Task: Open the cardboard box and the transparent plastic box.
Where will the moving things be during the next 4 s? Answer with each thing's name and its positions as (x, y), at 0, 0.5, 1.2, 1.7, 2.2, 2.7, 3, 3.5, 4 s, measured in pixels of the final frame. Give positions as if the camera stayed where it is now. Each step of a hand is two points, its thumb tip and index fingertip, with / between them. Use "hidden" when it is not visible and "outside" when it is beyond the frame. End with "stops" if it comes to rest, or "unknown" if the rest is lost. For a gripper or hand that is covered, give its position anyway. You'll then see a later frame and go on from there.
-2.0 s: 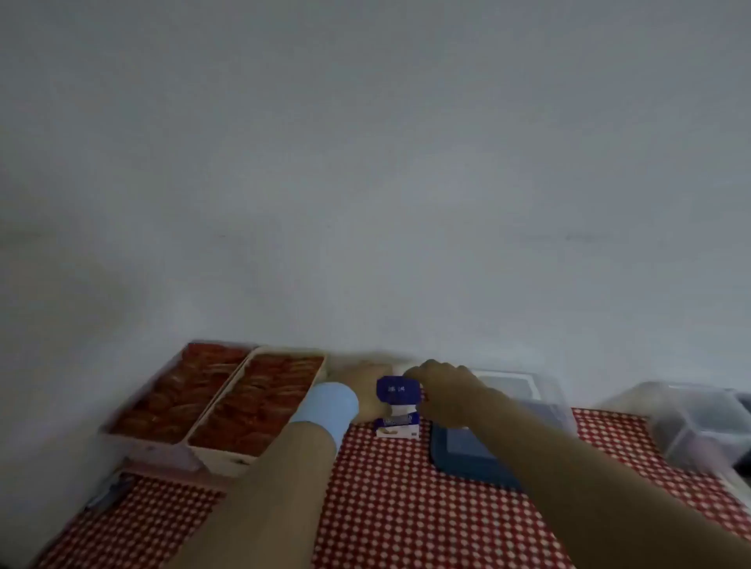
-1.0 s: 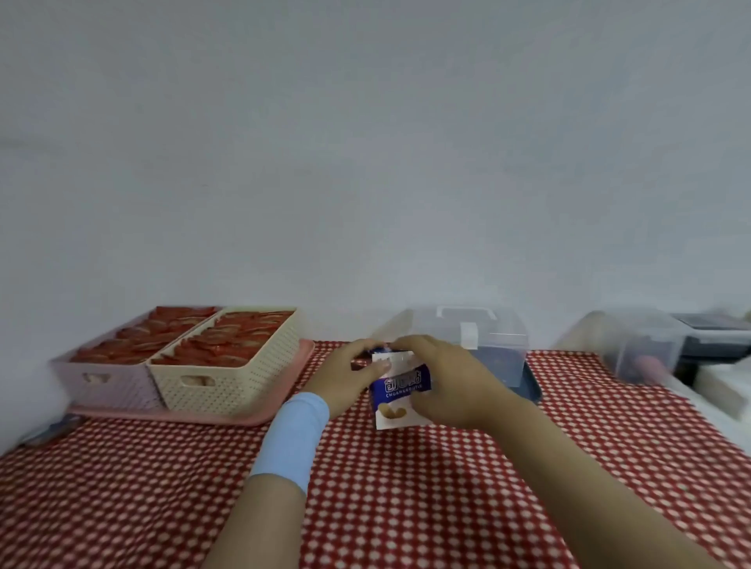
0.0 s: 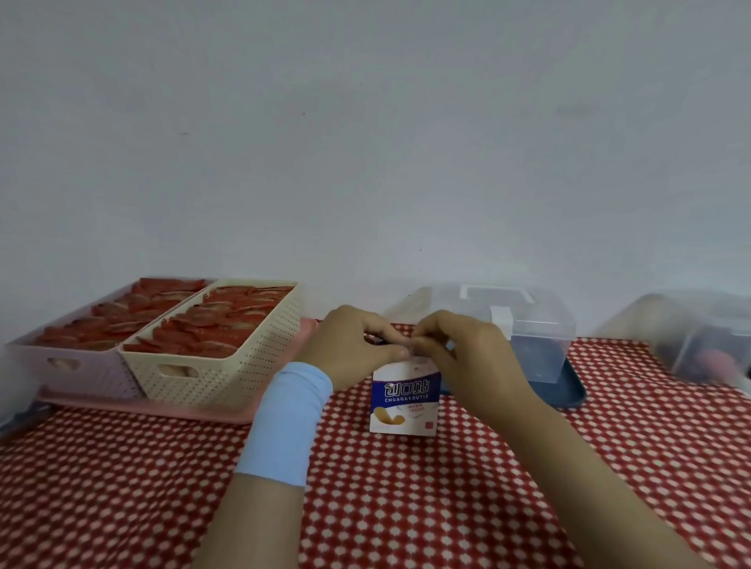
blue and white cardboard bandage box: (405, 393) (406, 395) (414, 394) (413, 406) (417, 407) (411, 407) (400, 405) (402, 408) (364, 369)
left hand: (409, 348)/(411, 347) (413, 343)/(418, 343) (408, 346)/(402, 321) (394, 324)/(404, 342) (385, 324)/(375, 315) (410, 342)/(405, 335) (380, 331)/(397, 325) (394, 359)/(392, 330) (358, 367)/(349, 314)
right hand: (417, 334)/(414, 333) (415, 346)/(419, 349) (427, 332)/(427, 339) (425, 319)/(427, 323) (449, 317)/(451, 321) (418, 343)/(419, 325) (461, 338)/(442, 324) (420, 362)/(426, 346) (389, 333)/(384, 311)

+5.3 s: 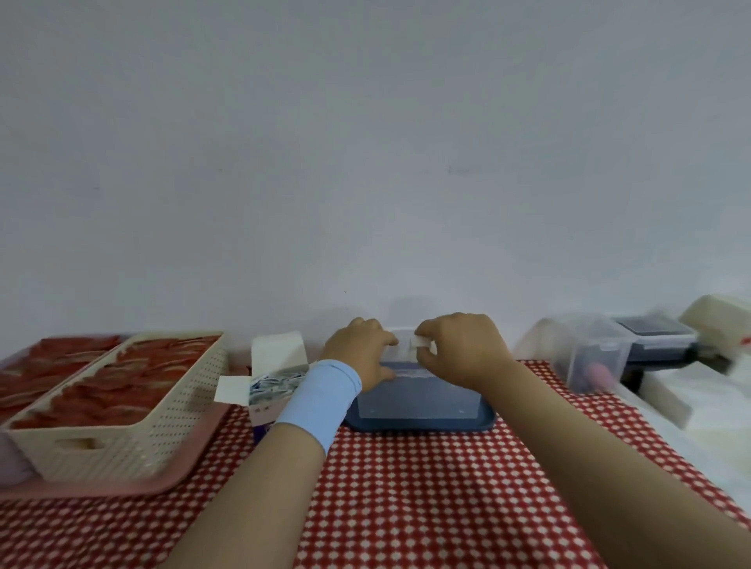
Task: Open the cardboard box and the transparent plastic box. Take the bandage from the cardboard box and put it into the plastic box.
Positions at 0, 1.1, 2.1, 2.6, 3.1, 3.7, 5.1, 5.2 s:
blue and white cardboard bandage box: (272, 405) (272, 405) (284, 418) (301, 408) stops
left hand: (398, 368)/(398, 333) (400, 369)/(404, 378) (300, 384)/(287, 336) (298, 404)/(291, 350) (294, 360)/(307, 361) (304, 361)/(299, 364) (282, 337)/(283, 342) (282, 337)/(283, 342)
right hand: (419, 341)/(421, 338) (450, 344)/(438, 300) (314, 396)/(307, 348) (326, 386)/(317, 359) (308, 361)/(311, 362) (303, 346)/(305, 343) (309, 358)/(306, 362) (311, 345)/(308, 347)

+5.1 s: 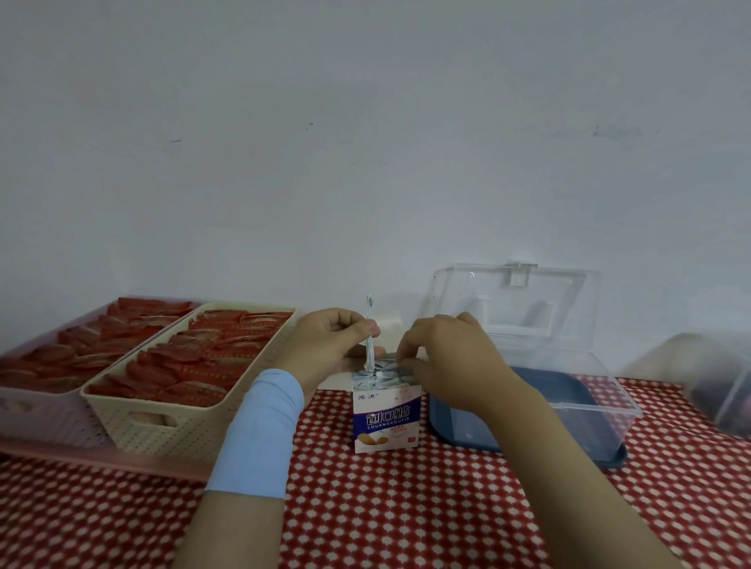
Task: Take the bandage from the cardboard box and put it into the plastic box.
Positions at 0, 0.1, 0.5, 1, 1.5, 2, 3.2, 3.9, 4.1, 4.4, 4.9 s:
blue and white cardboard bandage box: (386, 412) (386, 412) (386, 412) (386, 412) (386, 412) (386, 412) (386, 412) (386, 412) (386, 412) (396, 413) (408, 376)
small stack of white wrapped bandages: (371, 338) (369, 336) (375, 329) (380, 337) (407, 334) (425, 333) (409, 345) (442, 344) (454, 343) (484, 334) (497, 347)
left hand: (373, 324)/(373, 330) (373, 324)/(372, 330) (379, 318)/(373, 324) (385, 327)/(379, 332) (399, 309)/(415, 315) (418, 310)/(435, 319) (406, 337)/(426, 335) (442, 339)/(440, 337) (453, 340)/(446, 332) (407, 404)/(412, 348) (402, 372)/(412, 335)
right hand: (400, 352)/(395, 356) (405, 337)/(400, 338) (406, 334)/(403, 334) (418, 326)/(415, 331) (425, 292)/(416, 298) (419, 290)/(424, 271) (421, 319)/(410, 313) (437, 335)/(431, 332) (450, 336)/(460, 344) (484, 325)/(483, 329) (498, 336)/(502, 346)

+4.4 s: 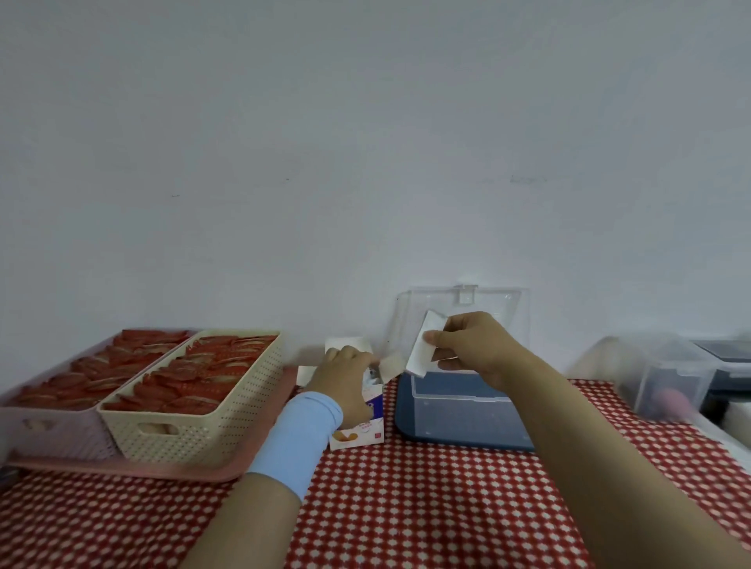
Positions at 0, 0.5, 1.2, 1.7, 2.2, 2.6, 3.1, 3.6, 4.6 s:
blue and white cardboard bandage box: (361, 413) (369, 381) (346, 374) (346, 374) (346, 374) (346, 383) stops
small stack of white wrapped bandages: (425, 343) (440, 353) (432, 403) (424, 414) stops
small stack of white and blue wrapped bandages: hidden hidden hidden hidden hidden hidden (346, 348) (364, 325) (333, 343)
left hand: (372, 405)/(377, 359) (370, 381)/(377, 349) (407, 375)/(416, 373) (405, 373)/(412, 388) (367, 325)/(377, 322) (349, 377)/(341, 340) (346, 343)/(347, 340) (329, 318)/(329, 316) (331, 326)/(349, 326)
right hand: (428, 336)/(429, 339) (444, 345)/(448, 354) (431, 399)/(439, 403) (433, 401)/(437, 414) (434, 345)/(435, 355) (364, 342)/(353, 332) (351, 331)/(349, 335) (372, 312)/(371, 319) (357, 317)/(348, 296)

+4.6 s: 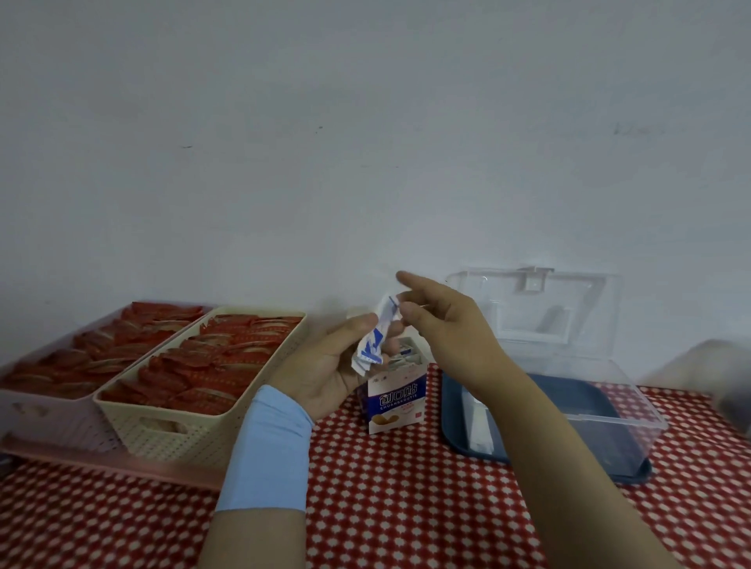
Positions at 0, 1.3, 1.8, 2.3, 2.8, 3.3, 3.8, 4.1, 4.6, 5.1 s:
small stack of white and blue wrapped bandages: (375, 334) (408, 337) (449, 350) (444, 344) (433, 355) (454, 363) (460, 361) (454, 352) (449, 345) (457, 363)
left hand: (375, 314)/(395, 315) (389, 314)/(397, 319) (443, 330)/(460, 333) (438, 325)/(461, 328) (432, 328)/(456, 328) (447, 358)/(447, 353) (457, 346)/(478, 352) (449, 334)/(467, 338) (447, 329)/(468, 332) (454, 346)/(473, 344)
right hand: (406, 304)/(395, 276) (445, 305)/(429, 311) (462, 316)/(447, 315) (428, 401)/(444, 353) (439, 336)/(439, 316) (468, 340)/(459, 341) (463, 333)/(450, 324) (448, 331)/(449, 299) (433, 395)/(454, 363) (466, 338)/(453, 329)

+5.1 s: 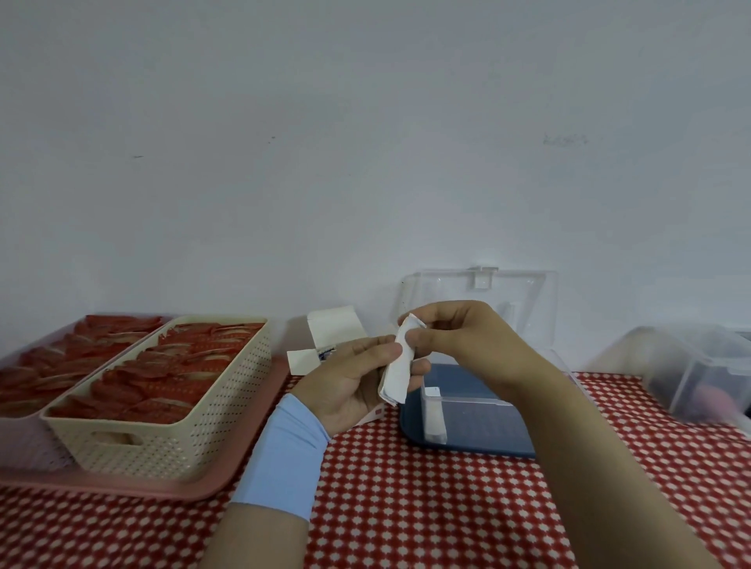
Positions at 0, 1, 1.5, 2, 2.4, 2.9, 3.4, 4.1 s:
blue and white cardboard bandage box: (340, 364) (340, 364) (340, 364) (340, 364) (340, 364) (343, 393) (350, 392) (350, 392)
small stack of white and blue wrapped bandages: (400, 359) (464, 377) (447, 409) (437, 411) stops
white and blue wrapped bandage: hidden hidden hidden hidden hidden hidden (334, 333) (304, 318)
left hand: (400, 344)/(419, 340) (423, 362)/(405, 394) (418, 362)/(416, 380) (421, 357)/(419, 382) (342, 316)/(357, 317) (337, 351)/(337, 331) (338, 323)/(343, 337) (300, 307)/(307, 314)
right hand: (413, 336)/(401, 327) (465, 373)/(471, 374) (437, 402)/(449, 401) (450, 387)/(451, 393) (437, 307)/(428, 317) (346, 349)/(342, 349) (339, 309)/(334, 303) (345, 317)/(344, 318)

